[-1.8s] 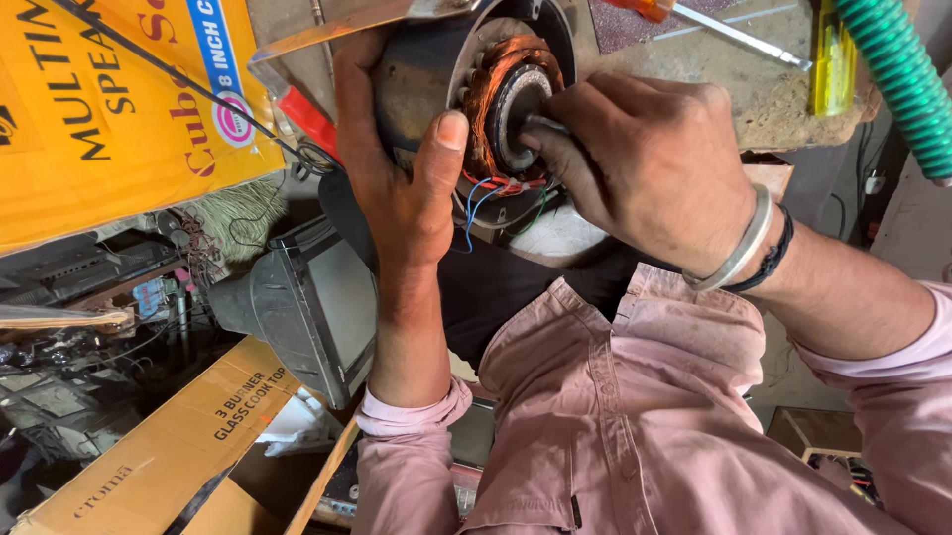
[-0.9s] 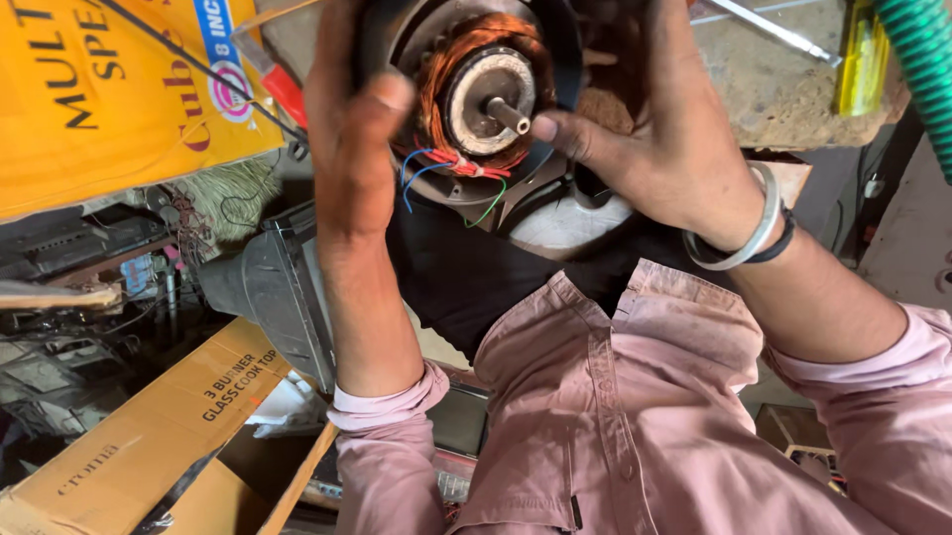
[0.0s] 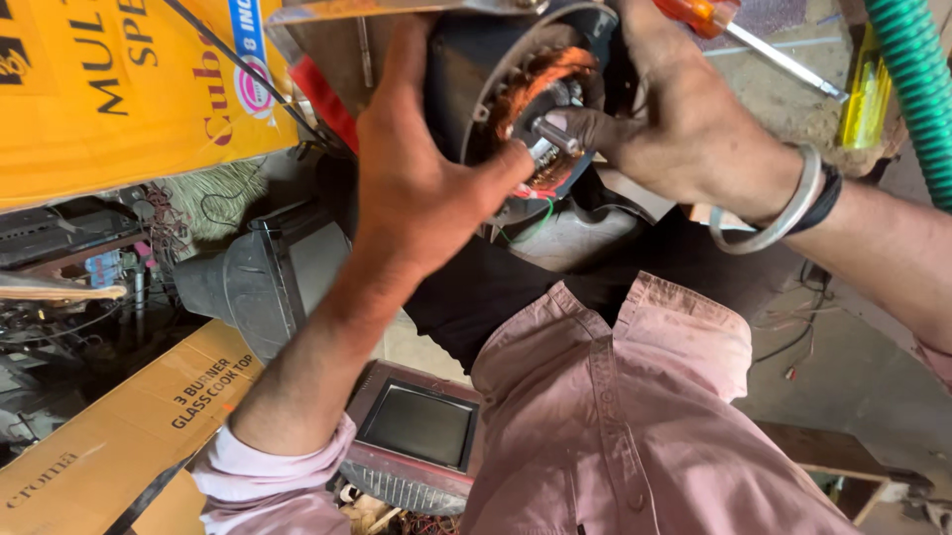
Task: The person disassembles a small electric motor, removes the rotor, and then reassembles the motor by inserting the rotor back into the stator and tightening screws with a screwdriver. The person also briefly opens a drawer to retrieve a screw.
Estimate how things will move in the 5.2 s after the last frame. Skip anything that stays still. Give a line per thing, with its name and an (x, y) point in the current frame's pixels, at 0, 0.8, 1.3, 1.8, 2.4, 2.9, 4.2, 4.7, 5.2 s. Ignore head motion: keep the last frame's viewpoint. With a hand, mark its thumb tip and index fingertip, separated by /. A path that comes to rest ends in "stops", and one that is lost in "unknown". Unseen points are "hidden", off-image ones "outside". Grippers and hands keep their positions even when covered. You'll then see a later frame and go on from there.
blue motor housing with copper windings and handle: (518, 101) (514, 110) (532, 112) (531, 106) (519, 131) (522, 124) (543, 36) (557, 16) (554, 2)
metal rotor with shaft: (544, 125) (548, 122) (575, 104) (568, 109) (544, 128) (547, 125) (585, 54) (563, 29) (564, 20)
left hand: (524, 140)/(462, 12) (445, 136)/(450, 58) (474, 135)/(466, 149) (540, 151)/(507, 100) (516, 188)/(535, 137) (484, 177)/(470, 143) (519, 16)/outside outside outside
right hand: (567, 128)/outside (568, 117)/outside (585, 98)/(570, 25) (586, 87)/(581, 22) (565, 90)/(564, 26) (576, 82)/(579, 23) (624, 14)/outside (638, 36)/outside (642, 78)/(689, 0)

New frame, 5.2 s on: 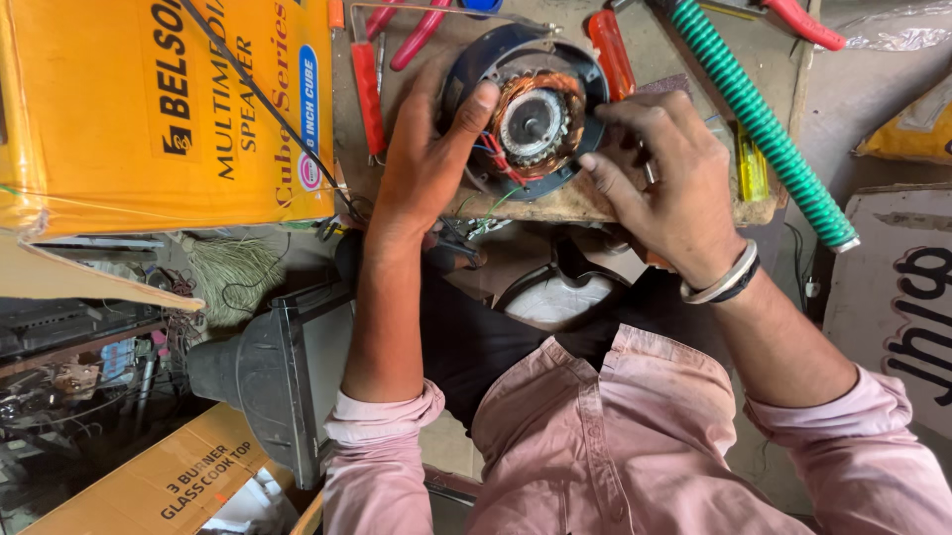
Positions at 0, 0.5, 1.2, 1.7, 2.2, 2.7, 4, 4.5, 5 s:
blue motor housing with copper windings and handle: (524, 113) (549, 122) (555, 130) (518, 142) (517, 138) (523, 140) (546, 139) (594, 155) (601, 159)
metal rotor with shaft: (531, 123) (591, 127) (594, 141) (524, 152) (521, 152) (531, 155) (587, 148) (542, 159) (544, 159)
left hand: (487, 92)/(482, 52) (567, 161)/(494, 90) (564, 172)/(494, 103) (479, 164)/(454, 97) (427, 151)/(458, 100) (422, 134)/(455, 128) (485, 171)/(489, 119) (533, 162)/(517, 158) (534, 145)/(510, 192)
right hand: (586, 161)/(611, 114) (586, 177)/(604, 154) (598, 162)/(614, 177) (592, 161)/(620, 143) (619, 168)/(639, 155) (635, 190)/(654, 173) (594, 167)/(605, 149) (632, 166)/(623, 152) (630, 146)/(651, 195)

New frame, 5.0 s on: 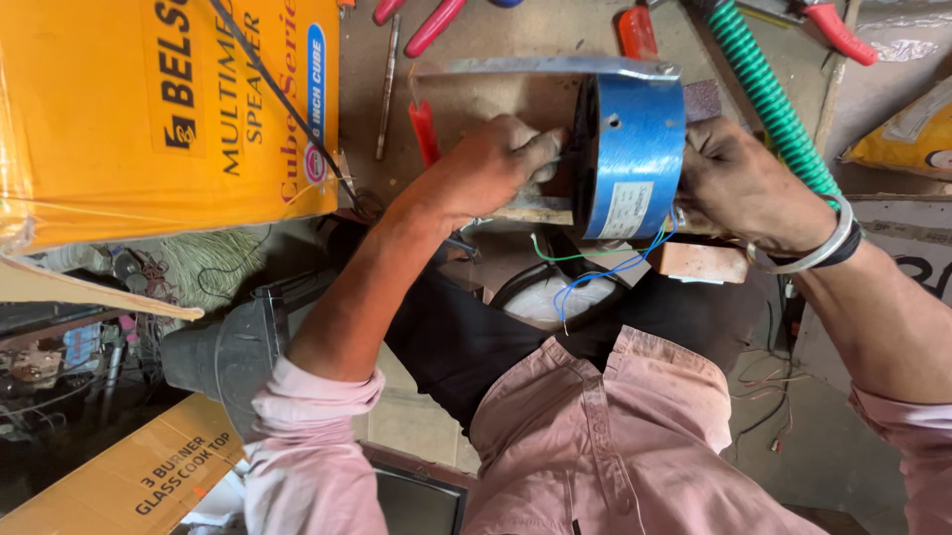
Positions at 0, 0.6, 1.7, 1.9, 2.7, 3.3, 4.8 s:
blue motor housing with copper windings and handle: (628, 158) (586, 168) (548, 124) (554, 115) (588, 85) (522, 59) (508, 67)
metal rotor with shaft: (568, 155) hidden hidden hidden (522, 89) (532, 64) (522, 69)
left hand: (561, 139)/(531, 187) (514, 167)/(531, 150) (484, 110)/(486, 144) (468, 113)/(468, 107) (506, 191)/(491, 147) (382, 145)/(363, 117) (493, 49)/(381, 2)
right hand: (658, 145)/(675, 195) (627, 188)/(640, 168) (614, 98)/(600, 155) (625, 103)/(598, 130) (596, 193)/(635, 131) (514, 188)/(521, 140) (549, 68)/(547, 25)

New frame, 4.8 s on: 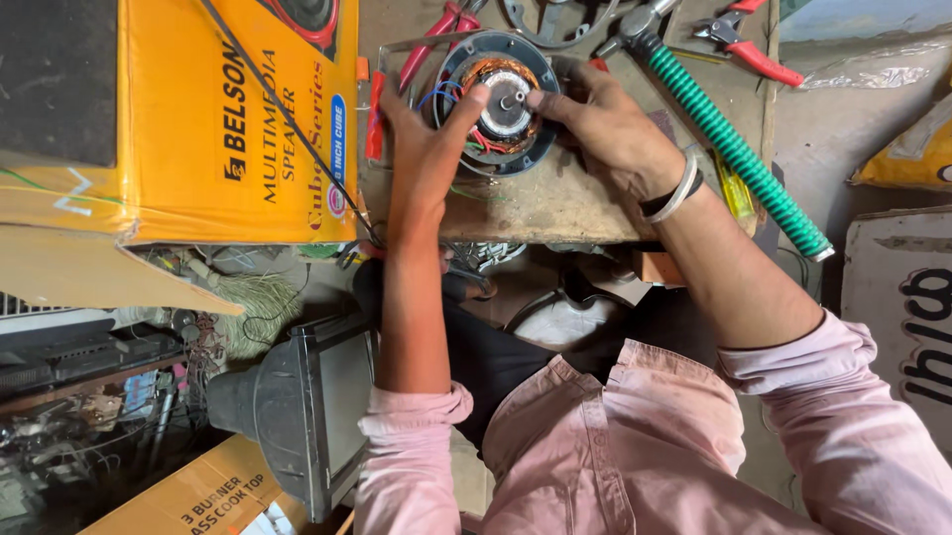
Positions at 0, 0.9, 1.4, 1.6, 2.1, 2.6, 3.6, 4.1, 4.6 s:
blue motor housing with copper windings and handle: (495, 104) (490, 132) (491, 122) (494, 122) (494, 105) stops
metal rotor with shaft: (506, 104) (502, 131) (498, 120) stops
round gray spoked motor end cover: (559, 9) (559, 9) (607, 36) (628, 48) (686, 81) (720, 138) (614, 222) (588, 202) (604, 186)
left hand: (481, 90)/(391, 59) (486, 157)/(389, 92) (488, 192)/(406, 103) (491, 197)/(401, 115) (497, 199)/(400, 152) (496, 196)/(458, 182) (499, 241)/(509, 211) (514, 225)/(505, 197) (494, 218)/(496, 196)
right hand: (528, 102)/(528, 71) (565, 98)/(569, 47) unknown

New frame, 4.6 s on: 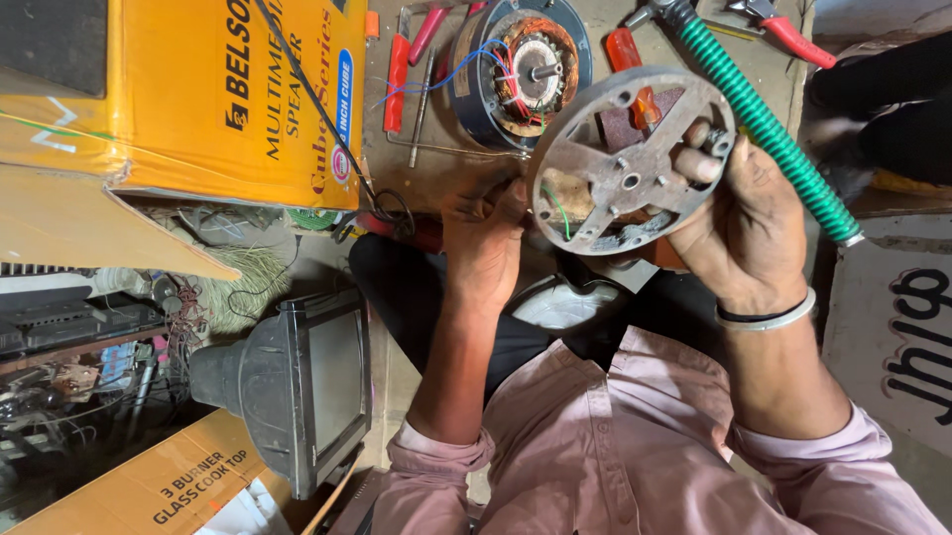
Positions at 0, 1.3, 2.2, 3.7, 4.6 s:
round gray spoked motor end cover: (631, 163) (583, 143) (529, 104) (529, 102) (527, 90)
left hand: (520, 191)/(522, 169) (488, 241)/(484, 229) (495, 163)/(479, 130) (492, 161)/(474, 130) (504, 151)/(469, 115)
right hand: (754, 146)/(711, 153) (684, 158)/(645, 136) (680, 152)/(701, 108) (855, 213)/(881, 198) (519, 150)/(529, 45)

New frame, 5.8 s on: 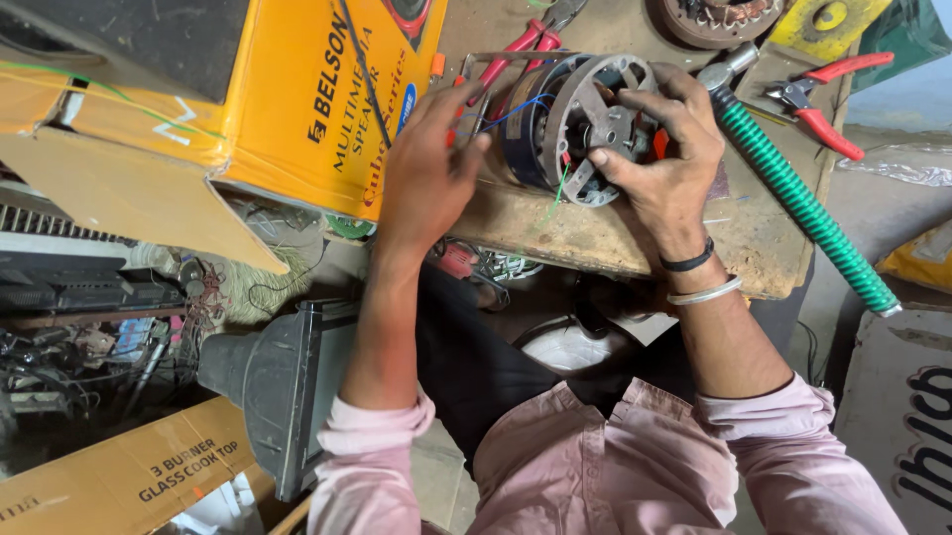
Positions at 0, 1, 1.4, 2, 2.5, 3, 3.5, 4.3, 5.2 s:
blue motor housing with copper windings and handle: (543, 119) (543, 119) (543, 119) (543, 119) (543, 119) (543, 119) (543, 119) (543, 119) (550, 152)
round gray spoked motor end cover: (604, 131) (614, 127) (622, 124) (639, 118) (646, 115) (637, 117) (626, 115) (613, 123) (596, 168)
left hand: (482, 139)/(471, 86) (501, 101)/(512, 79) (451, 82)/(543, 56) (556, 76)/(557, 56) (562, 117)/(587, 92) (570, 135)/(591, 50) (600, 113)/(608, 91) (558, 82)/(569, 65) (526, 132)/(530, 85)
right hand: (585, 157)/(627, 100) (593, 153)/(638, 90) (601, 150)/(646, 90) (626, 147)/(667, 86) (636, 144)/(674, 80) (622, 142)/(667, 82) (599, 145)/(657, 85) (588, 149)/(633, 87) (587, 221)/(609, 138)

